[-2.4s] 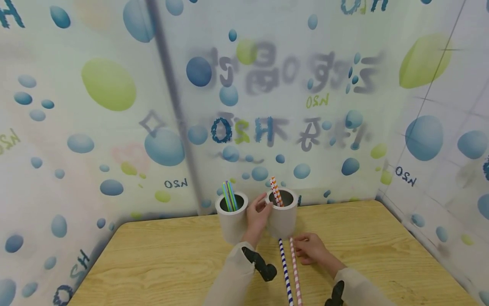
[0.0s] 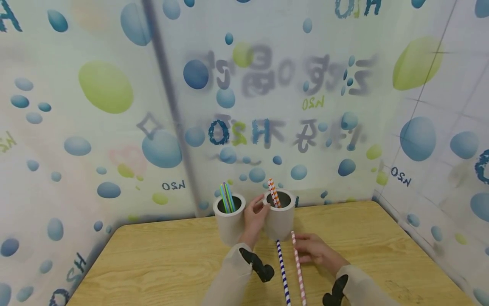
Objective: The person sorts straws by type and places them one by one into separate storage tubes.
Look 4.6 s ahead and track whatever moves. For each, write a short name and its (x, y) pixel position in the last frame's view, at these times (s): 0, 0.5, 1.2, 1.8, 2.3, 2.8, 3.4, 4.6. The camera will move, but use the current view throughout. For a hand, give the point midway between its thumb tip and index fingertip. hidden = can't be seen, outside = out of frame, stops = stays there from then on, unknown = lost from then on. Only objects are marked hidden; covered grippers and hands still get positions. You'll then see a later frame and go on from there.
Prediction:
pink and white striped straw: (299, 269) (299, 258) (301, 231) (292, 198) (285, 182) (280, 177) (284, 183) (282, 197)
right hand: (290, 242) (294, 229) (297, 201) (291, 171) (284, 155) (279, 151) (281, 157) (275, 181)

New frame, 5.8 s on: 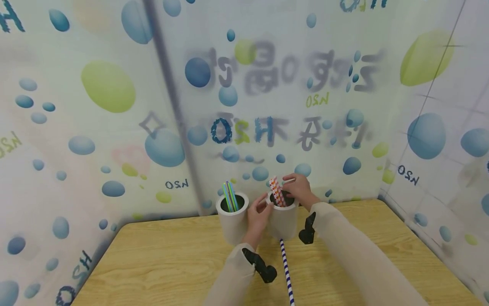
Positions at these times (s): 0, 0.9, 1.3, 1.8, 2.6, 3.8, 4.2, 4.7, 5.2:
blue and white striped straw: (287, 273) (287, 273) (287, 273) (287, 273) (287, 273) (290, 274) (292, 275) (295, 273) (297, 274)
right hand: (279, 183) (293, 191) (296, 205) (289, 223) (282, 243) (278, 250) (281, 249) stops

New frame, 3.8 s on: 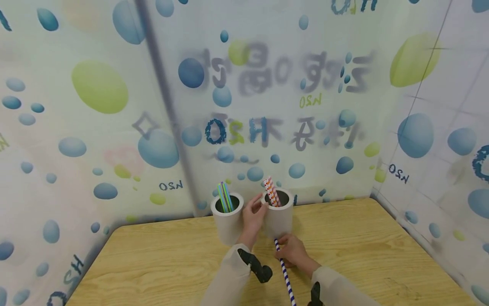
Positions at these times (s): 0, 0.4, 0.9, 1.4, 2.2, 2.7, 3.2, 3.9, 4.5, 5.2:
blue and white striped straw: (285, 274) (287, 274) (290, 273) (293, 273) (297, 262) (299, 237) (295, 210) (285, 177) (282, 180) (282, 193)
right hand: (273, 250) (276, 249) (277, 249) (278, 248) (287, 230) (292, 207) (291, 181) (283, 151) (278, 157) (277, 178)

